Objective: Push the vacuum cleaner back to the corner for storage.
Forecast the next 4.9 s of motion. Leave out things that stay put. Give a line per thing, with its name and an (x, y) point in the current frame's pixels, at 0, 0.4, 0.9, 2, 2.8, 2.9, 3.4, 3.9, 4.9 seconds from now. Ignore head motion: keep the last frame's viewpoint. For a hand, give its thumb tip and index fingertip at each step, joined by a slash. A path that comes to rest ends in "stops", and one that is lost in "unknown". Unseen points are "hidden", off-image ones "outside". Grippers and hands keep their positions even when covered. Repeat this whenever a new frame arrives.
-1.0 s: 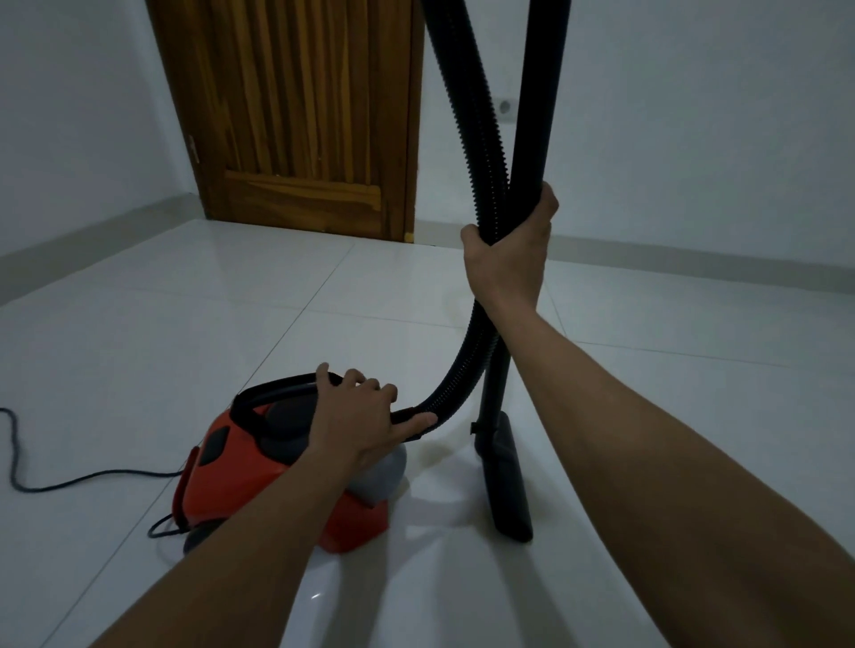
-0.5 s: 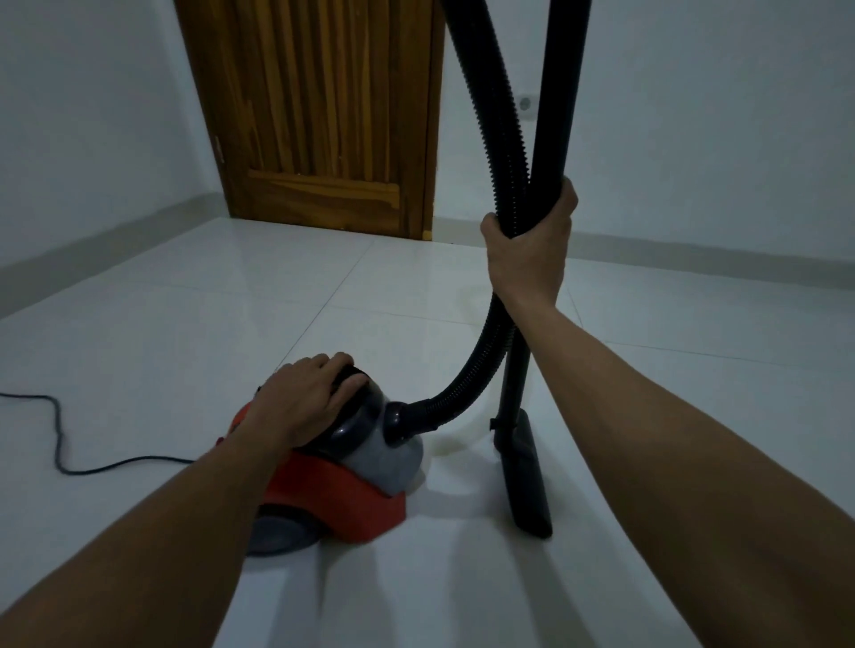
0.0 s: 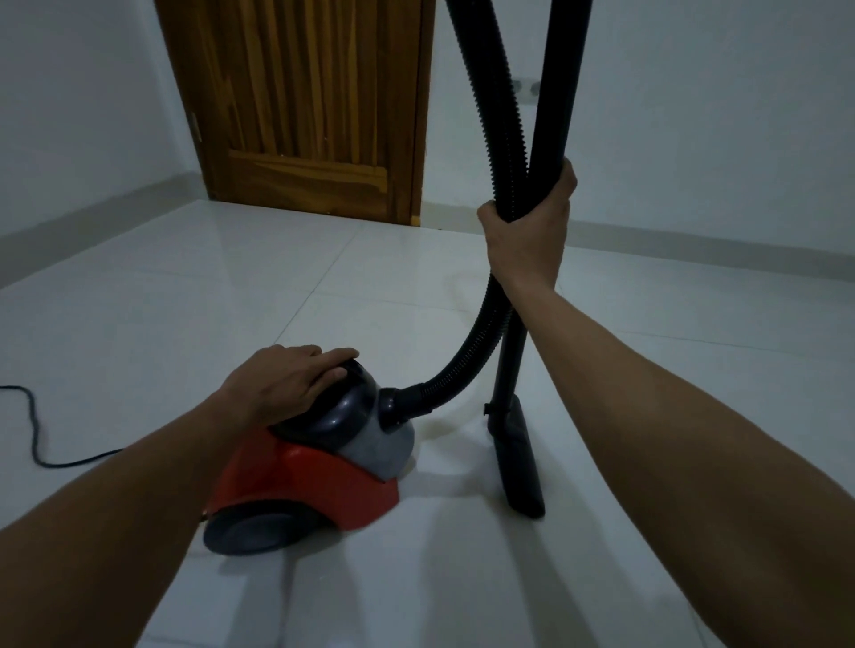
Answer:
red and black canister vacuum cleaner: (310, 458) (306, 467) (310, 477) (246, 364) outside outside outside (57, 51) (153, 179)
black vacuum hose and wand with floor nozzle: (524, 230) (518, 229) (513, 231) (448, 100) outside outside outside outside (185, 78)
left hand: (339, 370)/(356, 342) (340, 377)/(355, 340) (342, 384)/(355, 348) (271, 250)/(282, 236) outside outside outside outside/(72, 10) (148, 137)/(146, 143)
right hand: (489, 205)/(559, 160) (485, 207)/(570, 152) (477, 211)/(559, 149) (414, 52)/outside outside outside outside outside (170, 69)/(197, 56)

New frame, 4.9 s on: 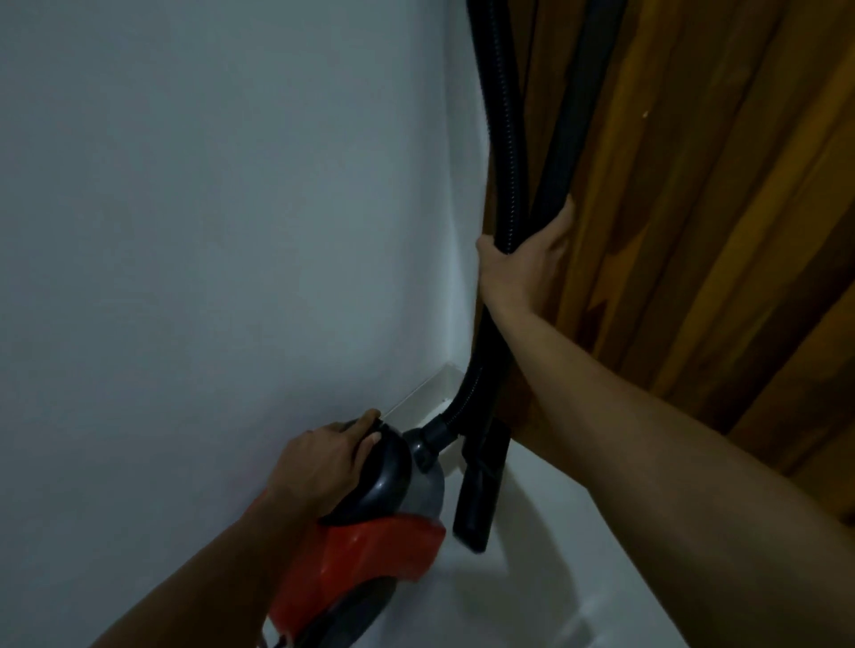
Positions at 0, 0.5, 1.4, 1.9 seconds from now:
black vacuum hose and wand with floor nozzle: (516, 261) (494, 286) (492, 294) (490, 295)
right hand: (484, 239)/(570, 200) (469, 249)/(547, 217) (454, 262)/(540, 222) (458, 277)/(551, 225)

